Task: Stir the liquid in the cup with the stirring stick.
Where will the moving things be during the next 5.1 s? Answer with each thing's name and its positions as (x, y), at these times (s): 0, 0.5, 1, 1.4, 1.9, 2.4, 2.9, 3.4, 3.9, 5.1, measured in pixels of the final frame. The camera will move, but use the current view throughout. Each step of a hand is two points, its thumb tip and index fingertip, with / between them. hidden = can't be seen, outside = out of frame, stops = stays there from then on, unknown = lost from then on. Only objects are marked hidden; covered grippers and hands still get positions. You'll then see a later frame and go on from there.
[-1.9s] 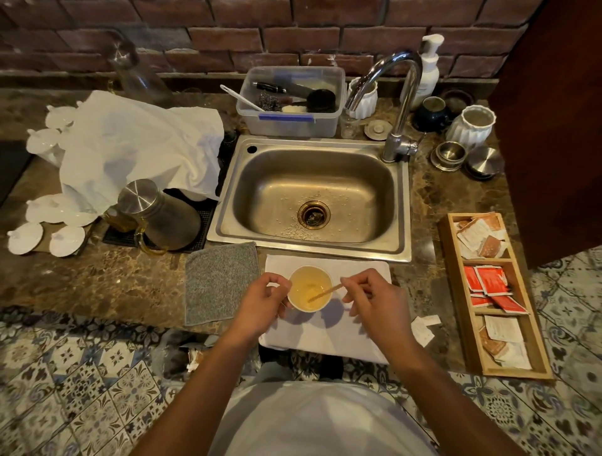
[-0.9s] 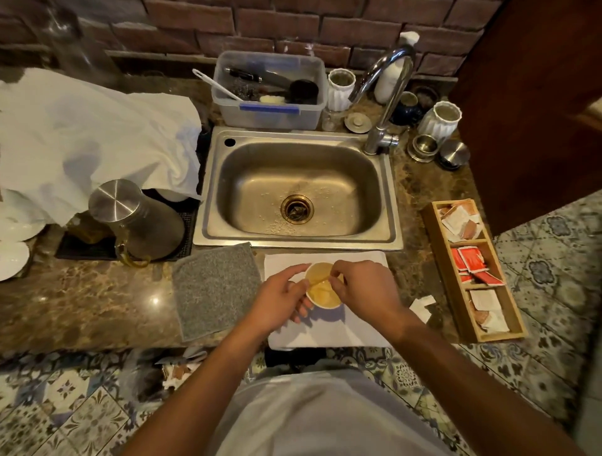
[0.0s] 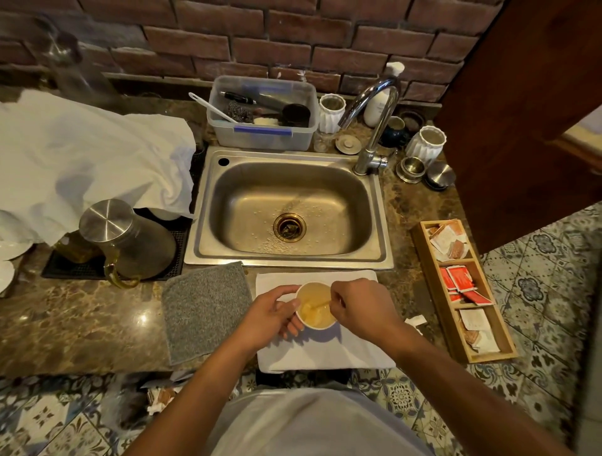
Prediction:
wooden stirring stick: (322, 304) (308, 303) (313, 305) (310, 300) (321, 315) (309, 304) (311, 308) (311, 309) (313, 300) (315, 309)
right hand: (331, 294)/(333, 296) (308, 296)/(309, 292) (314, 309)/(317, 305) (314, 285)/(315, 288) (323, 312)/(327, 305) (312, 293)/(314, 289) (312, 305)/(316, 304) (317, 301)/(319, 302) (315, 296)/(318, 291) (318, 303)/(323, 306)

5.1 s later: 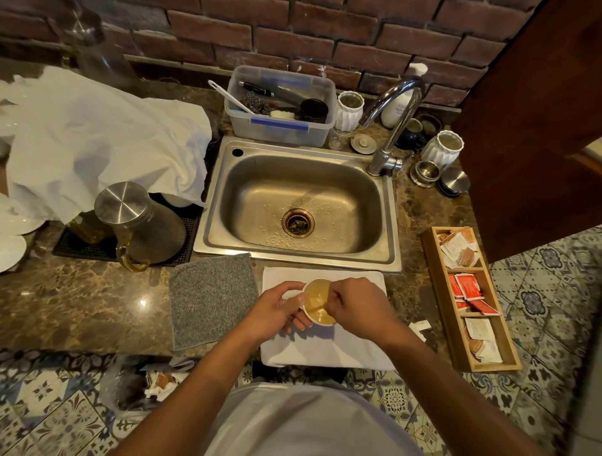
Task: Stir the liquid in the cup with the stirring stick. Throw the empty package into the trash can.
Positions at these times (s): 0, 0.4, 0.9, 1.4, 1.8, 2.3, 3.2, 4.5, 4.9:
wooden stirring stick: (322, 307) (324, 298) (321, 299) (328, 302) (368, 293) (374, 293) (348, 307) stops
left hand: (305, 294)/(309, 287) (305, 295)/(309, 287) (305, 295)/(309, 287) (305, 295)/(309, 288) (305, 295)/(309, 288) (305, 297)/(309, 290) (305, 298)/(309, 289) (312, 283)/(312, 270) (403, 287)/(407, 277)
right hand: (326, 300)/(331, 304) (330, 294)/(334, 297) (325, 305)/(331, 304) (334, 293)/(339, 295) (406, 291)/(404, 301) (400, 310)/(406, 323) (351, 329)/(348, 343) (376, 319)/(379, 330) (416, 334)/(417, 334)

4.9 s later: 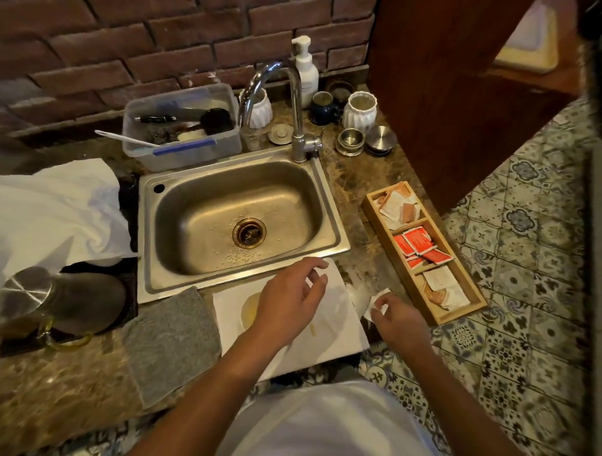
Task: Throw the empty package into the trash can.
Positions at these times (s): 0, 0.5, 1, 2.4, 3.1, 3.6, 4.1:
empty white paper packet: (373, 311) (373, 311) (381, 311) (379, 309) (339, 265) (175, 346) outside
torn white paper strip: (381, 294) (381, 294) (386, 291) (373, 289) (301, 294) (111, 399) outside
left hand: (324, 276)/(327, 264) (386, 285)/(390, 270) (387, 292)/(386, 281) (366, 283)/(373, 282) (296, 304)/(293, 299) (104, 414)/(108, 410) outside
right hand: (374, 308)/(378, 307) (382, 317)/(390, 298) (382, 316)/(386, 301) (386, 311)/(382, 308) (340, 273)/(341, 269) (182, 346)/(188, 367) outside

